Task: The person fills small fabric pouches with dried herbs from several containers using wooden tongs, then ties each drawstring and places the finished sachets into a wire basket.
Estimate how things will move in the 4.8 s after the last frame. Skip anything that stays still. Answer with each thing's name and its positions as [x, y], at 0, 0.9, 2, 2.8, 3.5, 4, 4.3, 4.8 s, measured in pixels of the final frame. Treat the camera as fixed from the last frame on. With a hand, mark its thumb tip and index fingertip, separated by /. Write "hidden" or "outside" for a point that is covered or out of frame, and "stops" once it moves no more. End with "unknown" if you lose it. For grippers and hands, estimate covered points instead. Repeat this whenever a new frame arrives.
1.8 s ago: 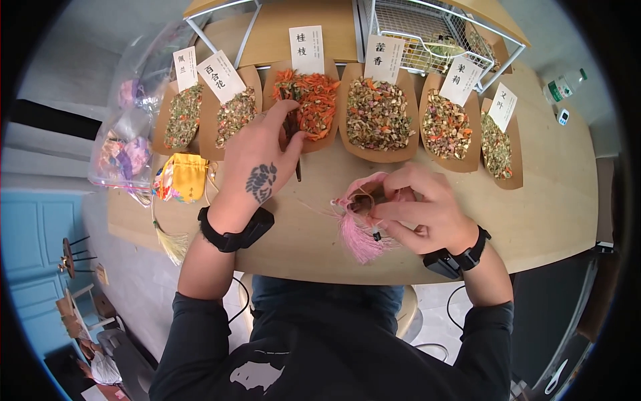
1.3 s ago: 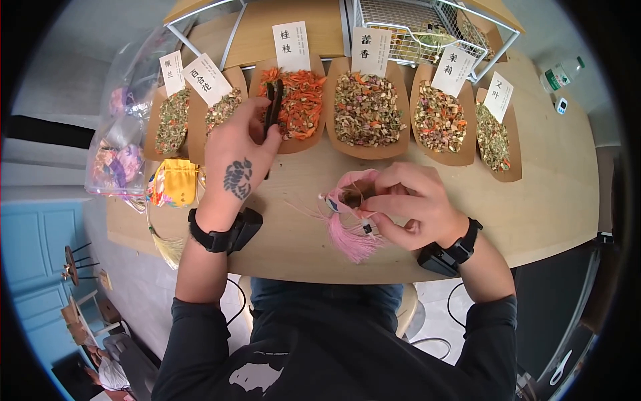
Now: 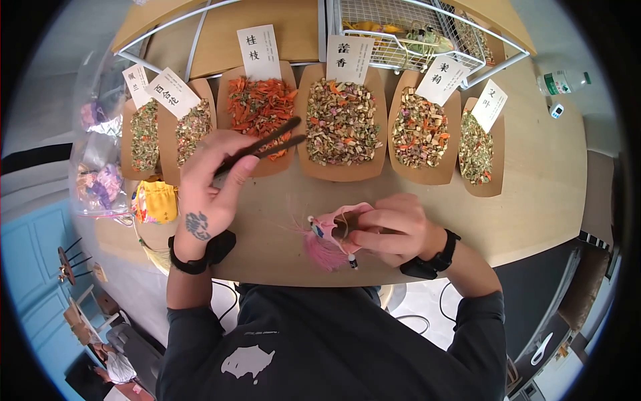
dark wooden tongs: [256, 149] [331, 131] [325, 143] [295, 134] [335, 149] [335, 146] [330, 153] [300, 113]
pink fabric pouch with tassel: [340, 229] [351, 224] [355, 208] [349, 209] [353, 208] [354, 204] stops
left hand: [254, 161]/[253, 142] [323, 141]/[318, 129] [308, 150]/[314, 136] [284, 149]/[282, 133] [321, 152]/[323, 142] [316, 151]/[317, 143] [309, 167]/[317, 147] [292, 127]/[288, 114]
right hand: [367, 234]/[356, 236] [375, 235]/[367, 237] [370, 225]/[364, 225] [367, 230]/[359, 231] [367, 229]/[359, 228] [366, 228]/[363, 224] stops

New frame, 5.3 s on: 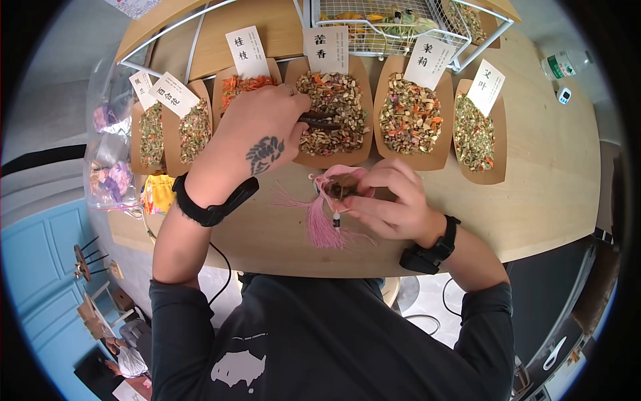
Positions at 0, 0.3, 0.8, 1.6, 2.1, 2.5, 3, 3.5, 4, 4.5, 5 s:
dark wooden tongs: [309, 118] [320, 125] [308, 127] [295, 120] [324, 118] [317, 128] [310, 176] [298, 86] [307, 85] [314, 96] [294, 109]
left hand: [297, 124]/[298, 114] [304, 128]/[306, 120] [292, 136]/[297, 121] [283, 128]/[278, 118] [302, 136]/[302, 127] [297, 136]/[300, 125] [285, 180]/[295, 158] [284, 95]/[281, 86] [293, 93]/[291, 80] [299, 102]/[299, 94] [279, 116]/[284, 102]

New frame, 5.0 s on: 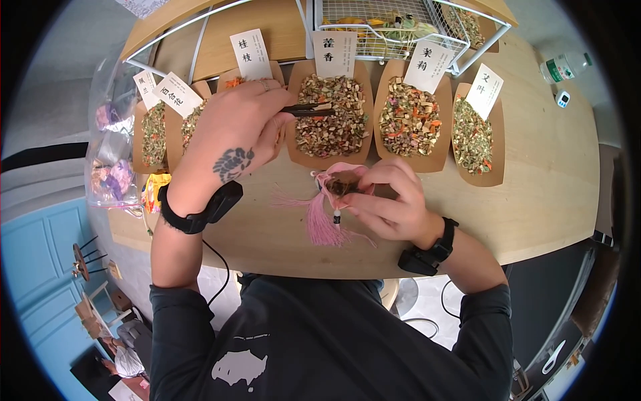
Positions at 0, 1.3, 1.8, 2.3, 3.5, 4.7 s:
dark wooden tongs: [296, 110] [310, 107] [324, 117] [306, 148] [316, 122] [287, 115]
left hand: [282, 117]/[287, 104] [296, 112]/[292, 104] [307, 121]/[309, 114] [286, 158]/[293, 139] [302, 127]/[308, 116] [279, 130]/[281, 115]

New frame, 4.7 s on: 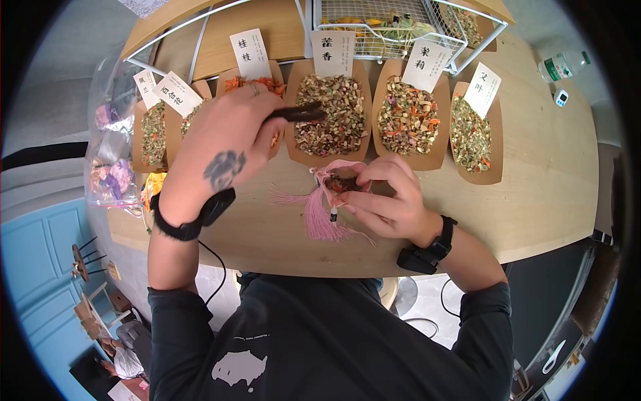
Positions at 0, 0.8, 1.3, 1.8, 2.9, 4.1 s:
dark wooden tongs: [286, 113] [317, 126] [311, 128] [334, 176] [308, 136] [322, 104]
left hand: [278, 128]/[280, 113] [295, 137]/[296, 130] [289, 137]/[290, 131] [308, 184]/[326, 165] [289, 142]/[289, 136] [307, 113]/[305, 103]

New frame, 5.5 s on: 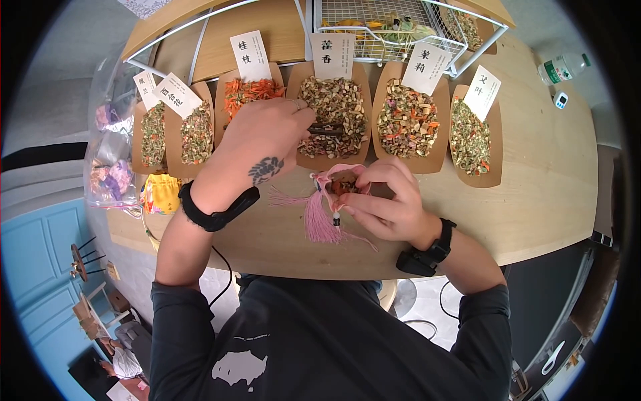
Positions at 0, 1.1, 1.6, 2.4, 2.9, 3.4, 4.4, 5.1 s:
dark wooden tongs: [316, 128] [325, 126] [299, 107] [326, 130] [312, 128] [284, 119] [312, 131] [290, 133]
left hand: [300, 134]/[301, 126] [302, 126]/[298, 124] [285, 109]/[282, 104] [309, 133]/[312, 124] [297, 136]/[301, 124] [275, 133]/[276, 120] [295, 140]/[295, 131] [274, 138]/[278, 128]

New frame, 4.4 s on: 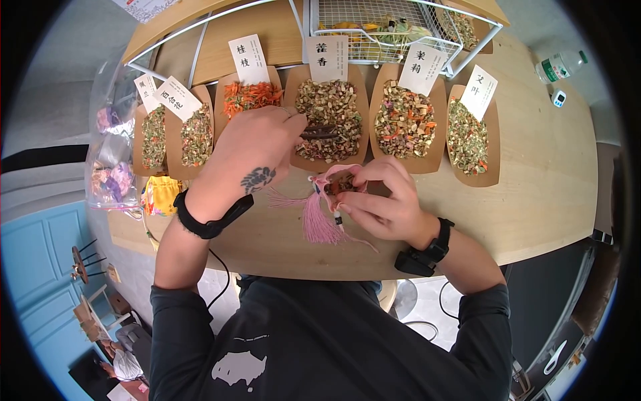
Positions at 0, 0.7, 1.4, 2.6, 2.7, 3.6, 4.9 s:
dark wooden tongs: [309, 132] [288, 135] [306, 132] [318, 138] [317, 137] [294, 170] [219, 189]
pink fabric pouch with tassel: [339, 185] [340, 185] [339, 185] [340, 185] [340, 185] [337, 189] [310, 215]
left hand: [292, 142]/[292, 133] [272, 140]/[276, 130] [290, 138]/[293, 128] [300, 144]/[300, 135] [298, 143]/[299, 136] [279, 182]/[287, 156] [281, 222]/[291, 203]
right hand: [347, 207]/[346, 202] [347, 207]/[345, 202] [346, 207]/[345, 202] [346, 206]/[344, 201] [347, 206]/[345, 201] [349, 208]/[345, 203] [336, 230]/[328, 221]

